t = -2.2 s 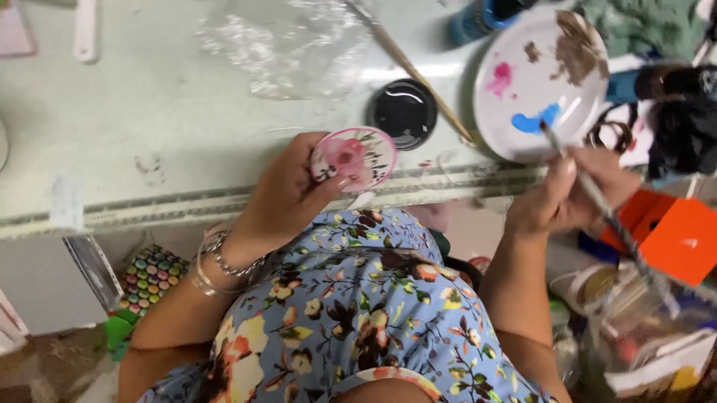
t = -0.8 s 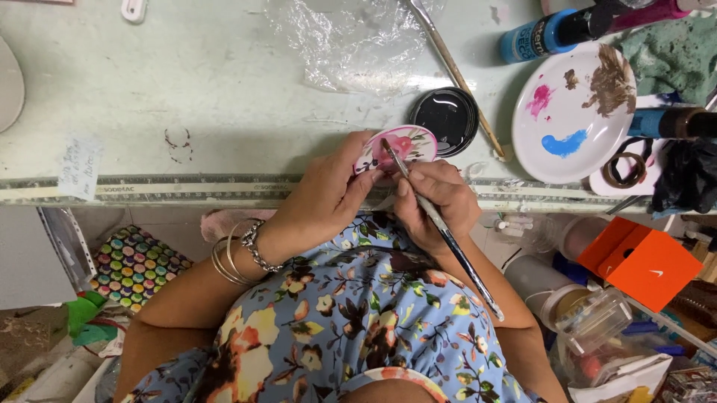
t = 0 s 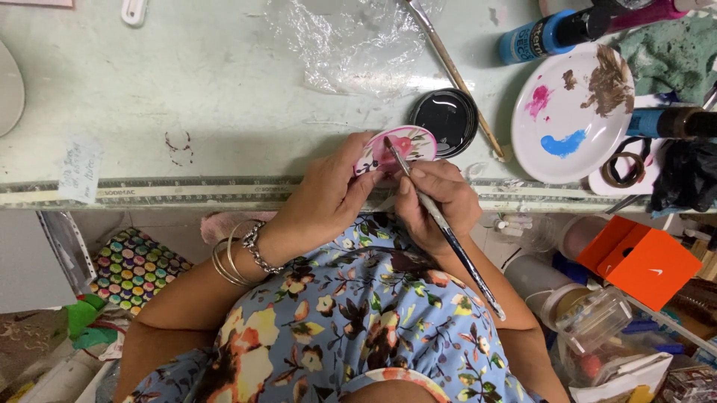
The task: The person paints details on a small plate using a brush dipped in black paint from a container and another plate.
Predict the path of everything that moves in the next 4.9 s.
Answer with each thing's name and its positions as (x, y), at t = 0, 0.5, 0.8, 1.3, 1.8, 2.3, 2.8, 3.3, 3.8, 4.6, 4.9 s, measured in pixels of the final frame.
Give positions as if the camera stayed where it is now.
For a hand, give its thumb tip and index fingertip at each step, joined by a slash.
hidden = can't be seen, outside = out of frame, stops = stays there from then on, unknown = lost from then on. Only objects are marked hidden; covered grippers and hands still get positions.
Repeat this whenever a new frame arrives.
paintbrush with paint-stained dark handle: (444, 227) (438, 231) (441, 230) (445, 231) (446, 232) (451, 232) (448, 232) (449, 234) (436, 240) (435, 244) (427, 241)
right hand: (402, 178)/(413, 176) (388, 186)/(397, 180) (393, 184)/(402, 178) (398, 183)/(408, 180) (398, 183)/(410, 179) (409, 181)/(418, 176) (407, 179)/(417, 176) (408, 178)/(417, 177) (404, 185)/(417, 186) (402, 183)/(412, 185) (395, 184)/(408, 185)

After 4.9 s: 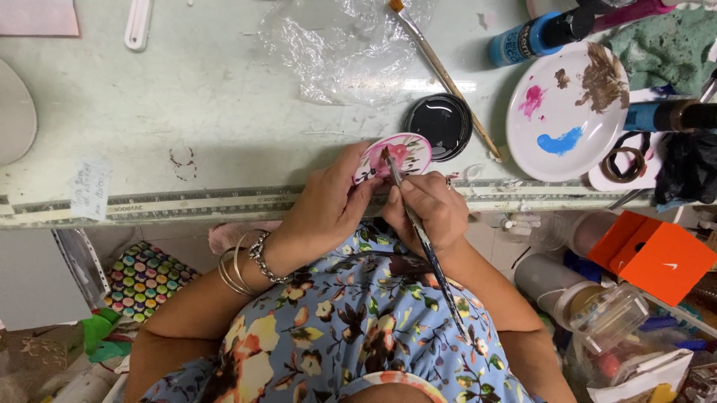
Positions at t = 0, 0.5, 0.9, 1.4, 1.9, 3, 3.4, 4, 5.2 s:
small round plate with pink flowers: (391, 159) (392, 158) (390, 158) (391, 159) (391, 159) (392, 169) stops
paintbrush with paint-stained dark handle: (426, 244) (425, 242) (428, 243) (432, 247) (434, 249) (485, 251) (468, 251) (454, 244) (517, 255)
right hand: (392, 190)/(404, 190) (393, 187)/(404, 188) (390, 188)/(402, 187) (391, 186)/(403, 188) (395, 187)/(404, 188) (434, 207)/(443, 203) (418, 192)/(427, 191) (409, 186)/(414, 182) (480, 217)/(473, 206)

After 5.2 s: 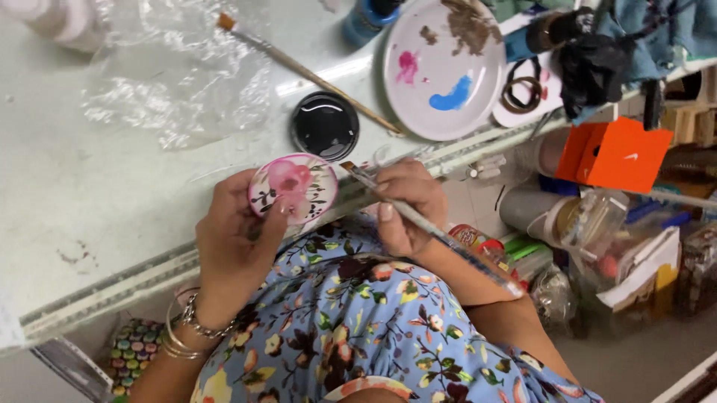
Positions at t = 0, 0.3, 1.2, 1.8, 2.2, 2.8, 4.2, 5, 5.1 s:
paintbrush with paint-stained dark handle: (432, 228) (516, 144) (525, 167) (398, 201) (396, 199) (400, 200) (400, 230) (381, 243) (383, 244)
left hand: (283, 205)/(263, 174) (294, 206)/(273, 175) (288, 197)/(282, 169) (283, 193)/(271, 162) stops
right hand: (385, 204)/(379, 195) (481, 116)/(480, 112) (483, 130)/(486, 122) (333, 189)/(333, 179) (334, 184)/(336, 175) (330, 183)/(335, 173) (339, 209)/(346, 208) (327, 213)/(327, 210) (329, 215)/(329, 211)

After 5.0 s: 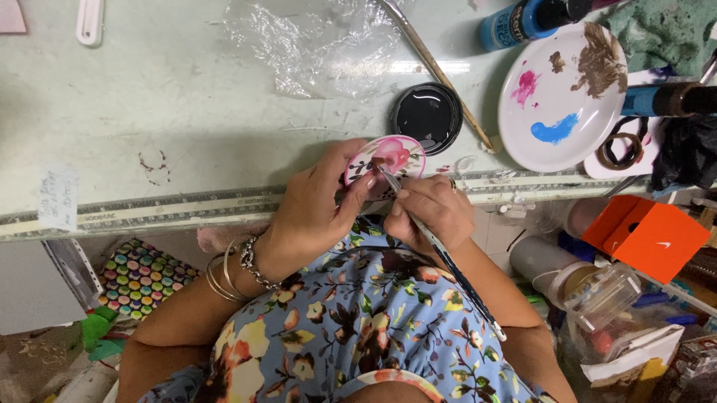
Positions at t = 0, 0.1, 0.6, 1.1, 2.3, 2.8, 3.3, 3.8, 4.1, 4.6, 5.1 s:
paintbrush with paint-stained dark handle: (439, 249) (441, 250) (542, 227) (589, 192) (528, 229) (459, 222) (456, 217) (455, 220) (454, 226) (452, 226) (460, 228)
left hand: (373, 173)/(368, 138) (378, 173)/(372, 138) (371, 183)/(352, 156) (379, 183)/(362, 142) (361, 174)/(365, 143) (358, 174)/(360, 138) (357, 176)/(360, 138) (357, 176)/(360, 140) (358, 175)/(361, 140) stops
right hand: (394, 203)/(395, 200) (396, 205)/(397, 202) (513, 175)/(512, 173) (573, 139)/(568, 137) (484, 191)/(487, 184) (407, 187)/(412, 182) (405, 183)/(409, 178) (406, 185)/(409, 178) (409, 189)/(411, 181) (407, 188)/(410, 182) (417, 187)/(416, 181)

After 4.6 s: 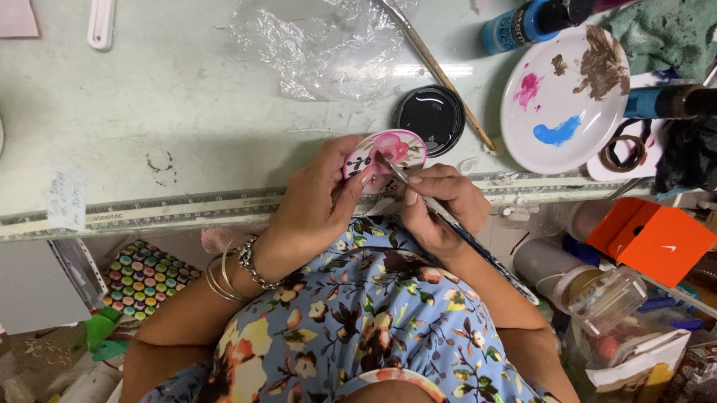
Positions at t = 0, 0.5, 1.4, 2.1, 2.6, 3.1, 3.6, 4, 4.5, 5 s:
small round plate with pink flowers: (384, 160) (385, 161) (385, 160) (384, 160) (383, 159) (381, 160) (369, 157) (375, 172) (360, 143) (376, 139)
paintbrush with paint-stained dark handle: (456, 226) (463, 228) (461, 230) (475, 238) (443, 235) (460, 245) (448, 197) (468, 186) (502, 219) (513, 239)
left hand: (363, 176)/(363, 141) (368, 176)/(365, 141) (364, 176)/(364, 142) (364, 175)/(364, 141) (362, 177)/(365, 142) (369, 176)/(367, 141) (361, 182)/(351, 131) (371, 180)/(374, 135) (357, 160)/(350, 103) (358, 151)/(349, 129)
right hand: (411, 188)/(414, 183) (421, 187)/(420, 181) (419, 187)/(426, 180) (422, 185)/(427, 185) (404, 183)/(411, 182) (419, 201)/(427, 199) (410, 167)/(438, 158) (417, 164)/(447, 142) (483, 189)/(504, 160) (456, 200)/(459, 194)

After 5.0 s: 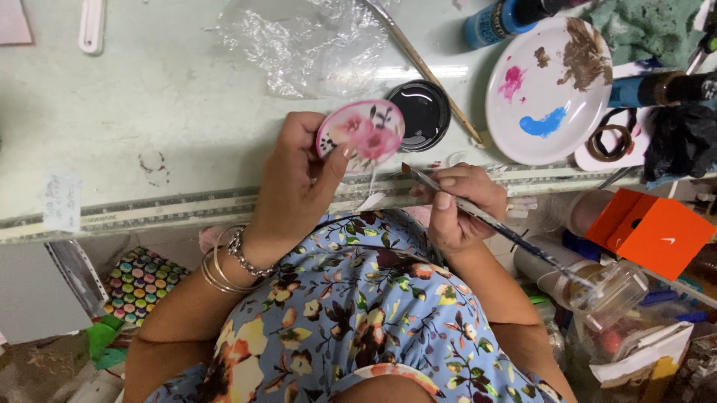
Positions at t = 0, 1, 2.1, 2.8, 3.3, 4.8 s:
small round plate with pink flowers: (361, 133) (371, 149) stops
paintbrush with paint-stained dark handle: (500, 228) (467, 230) (447, 223) (579, 214) (572, 185) (433, 220)
left hand: (343, 146)/(334, 125) (373, 160)/(368, 130) (366, 158)/(362, 127) (380, 162)/(355, 136) (378, 157)/(360, 133) (363, 161)/(358, 128)
right hand: (443, 192)/(446, 186) (404, 189)/(417, 187) (395, 175)/(401, 174) (560, 162)/(568, 158) (555, 136)/(550, 133) (383, 180)/(392, 177)

